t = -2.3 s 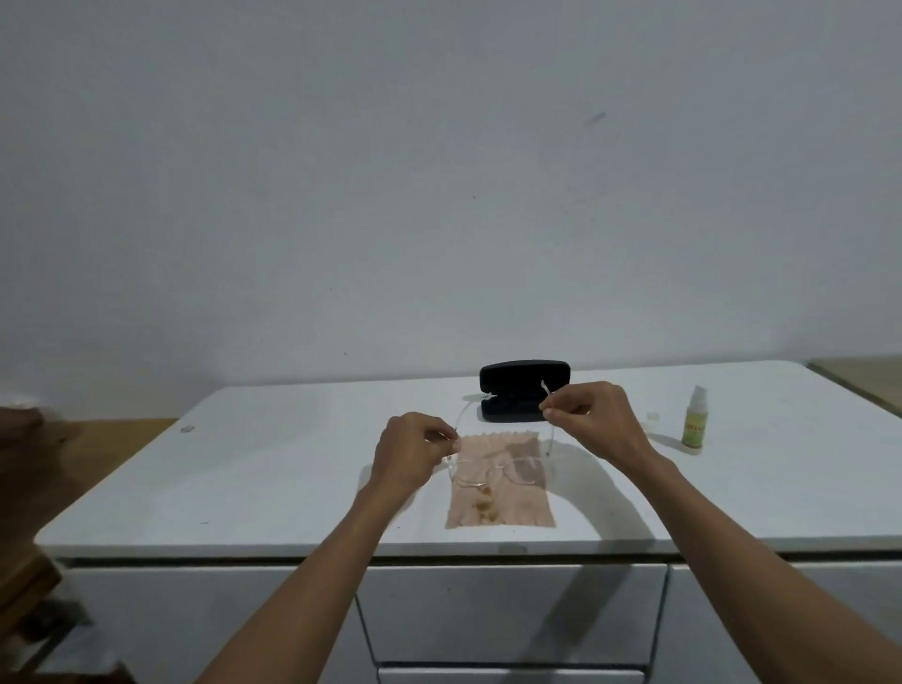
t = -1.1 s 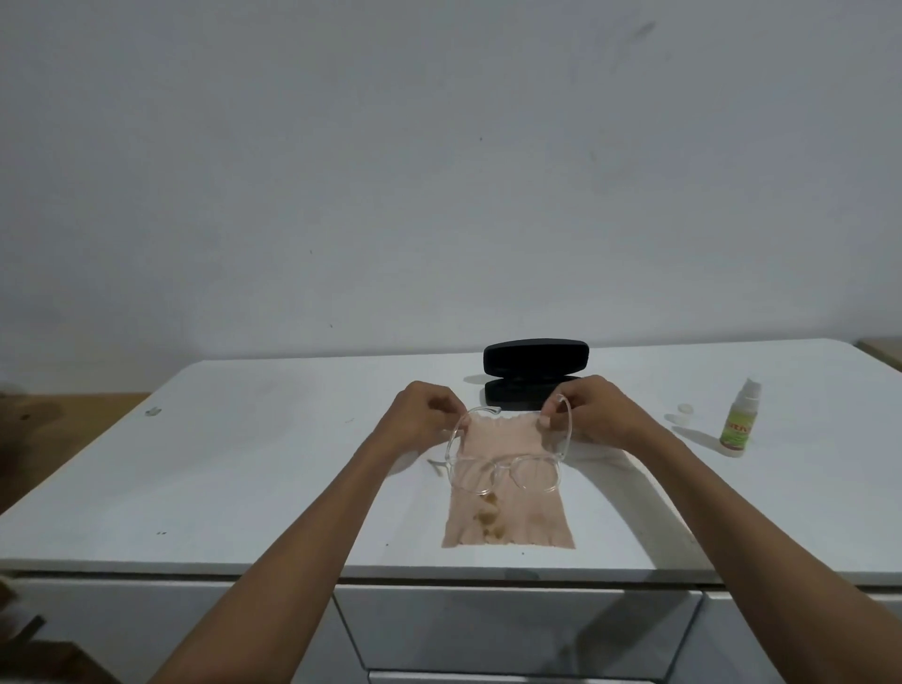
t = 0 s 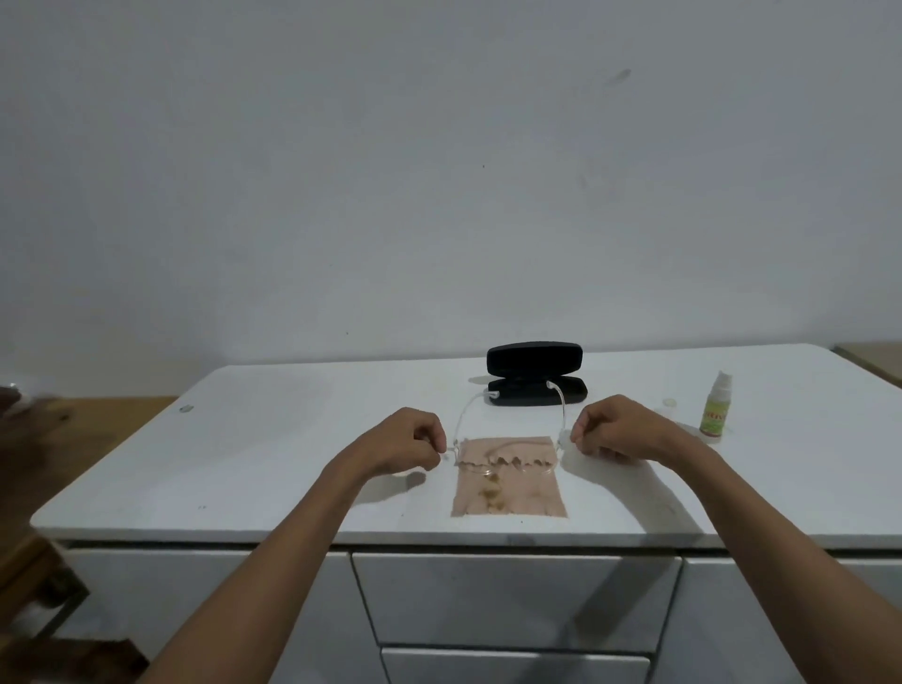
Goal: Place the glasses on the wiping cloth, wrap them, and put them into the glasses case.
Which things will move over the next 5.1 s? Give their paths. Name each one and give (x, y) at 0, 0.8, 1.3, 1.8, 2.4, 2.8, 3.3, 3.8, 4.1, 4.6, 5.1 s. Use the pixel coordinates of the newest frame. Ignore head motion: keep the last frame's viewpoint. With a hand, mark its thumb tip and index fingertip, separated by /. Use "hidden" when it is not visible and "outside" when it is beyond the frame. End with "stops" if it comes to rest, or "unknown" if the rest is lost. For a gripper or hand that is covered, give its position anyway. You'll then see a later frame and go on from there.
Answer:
clear-framed glasses: (507, 454) (508, 458) (509, 447) (509, 449) (507, 449) (503, 449) (503, 448) (504, 447) (513, 433) (536, 367) (532, 378)
peach wiping cloth: (509, 478) (505, 466) (507, 456) (509, 459) (506, 458) (504, 461) (504, 459) (504, 458) (512, 446) (534, 374) (530, 384)
left hand: (429, 466)/(440, 458) (471, 459)/(474, 461) (471, 428)/(473, 420) (461, 442)/(457, 425) (465, 441)/(486, 431) (454, 444)/(469, 430) (475, 454)/(481, 432) (477, 471)/(482, 438) (487, 453)/(492, 420) (507, 385)/(513, 360) (505, 392)/(512, 369)
right hand: (591, 450)/(581, 449) (543, 460)/(544, 469) (546, 433)/(540, 430) (573, 426)/(576, 416) (554, 419)/(549, 411) (533, 434)/(521, 432) (526, 467)/(526, 435) (527, 474)/(522, 431) (535, 458)/(530, 418) (563, 387)/(552, 358) (553, 381)/(549, 369)

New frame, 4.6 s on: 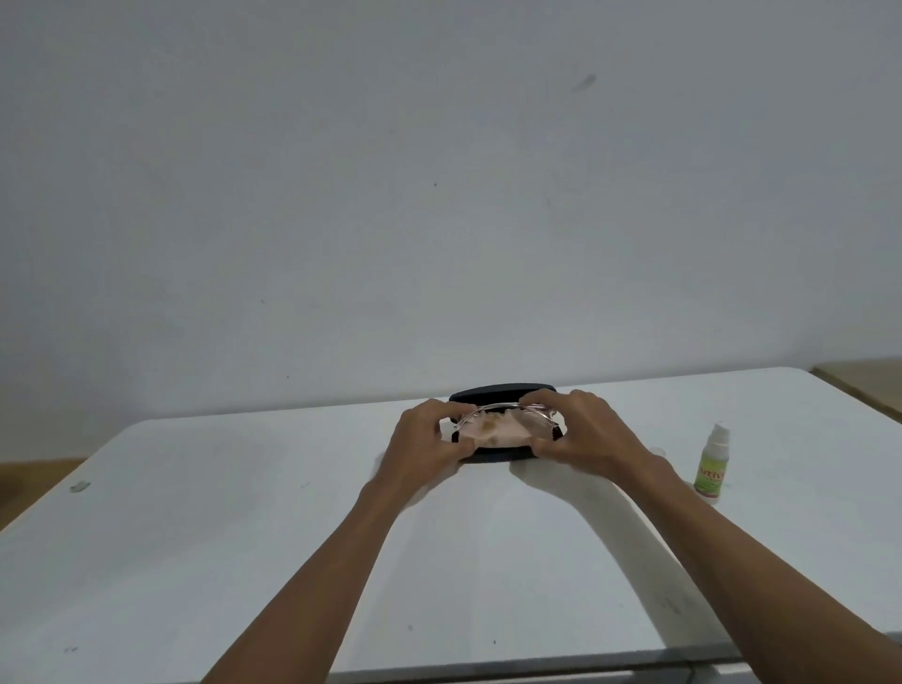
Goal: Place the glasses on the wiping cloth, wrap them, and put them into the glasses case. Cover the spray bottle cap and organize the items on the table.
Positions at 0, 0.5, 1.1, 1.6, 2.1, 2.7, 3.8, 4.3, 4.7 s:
black glasses case: (503, 420) (503, 420) (503, 420) (503, 420) (503, 423) (503, 438) (472, 396) (493, 392) (476, 395)
left hand: (471, 444)/(478, 411) (471, 446)/(478, 418) (436, 443)/(470, 424) (437, 436)/(456, 406) (468, 390)/(468, 409) (467, 457)/(465, 432) (445, 415)/(441, 393) (484, 409)/(488, 391) (653, 453)/(651, 414)
right hand: (536, 442)/(522, 406) (525, 431)/(520, 416) (530, 427)/(515, 416) (543, 393)/(547, 381) (531, 385)/(527, 396) (539, 446)/(534, 427) (502, 407)/(498, 387) (526, 391)/(521, 360) (677, 392)/(686, 353)

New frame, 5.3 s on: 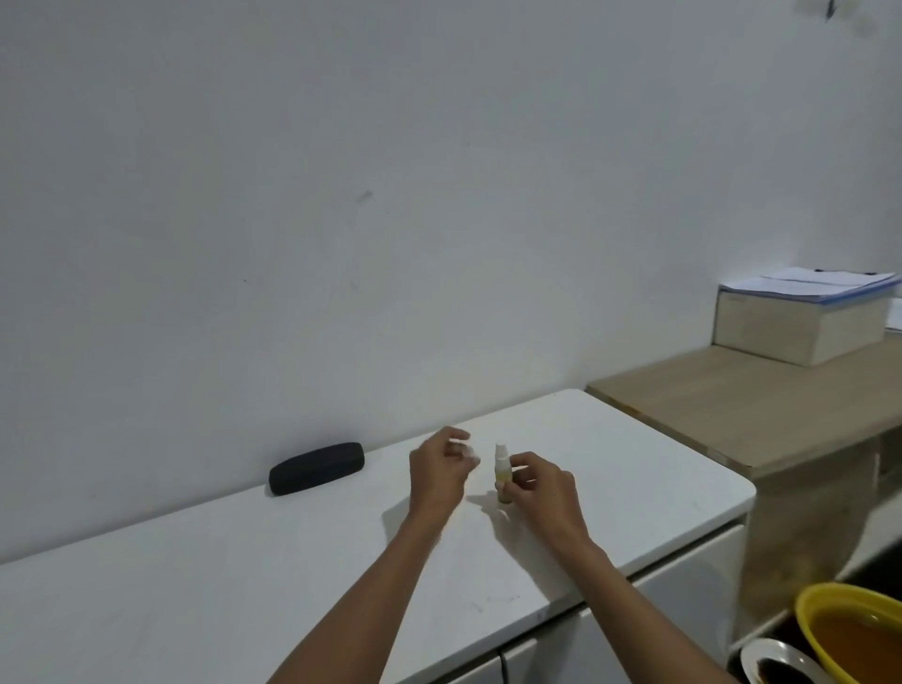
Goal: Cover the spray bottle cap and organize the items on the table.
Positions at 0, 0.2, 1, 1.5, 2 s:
small spray bottle with green label: (503, 475) (502, 475) (502, 474) (427, 455) (382, 432)
clear bottle cap: (469, 453) (488, 424) (498, 444) (424, 428) (380, 412)
left hand: (474, 464)/(472, 447) (492, 431)/(488, 416) (499, 458)/(489, 419) (386, 500)/(344, 484) (391, 501)/(343, 481)
right hand: (504, 488)/(503, 477) (501, 485)/(501, 474) (501, 481)/(499, 473) (426, 464)/(426, 453) (382, 440)/(385, 428)

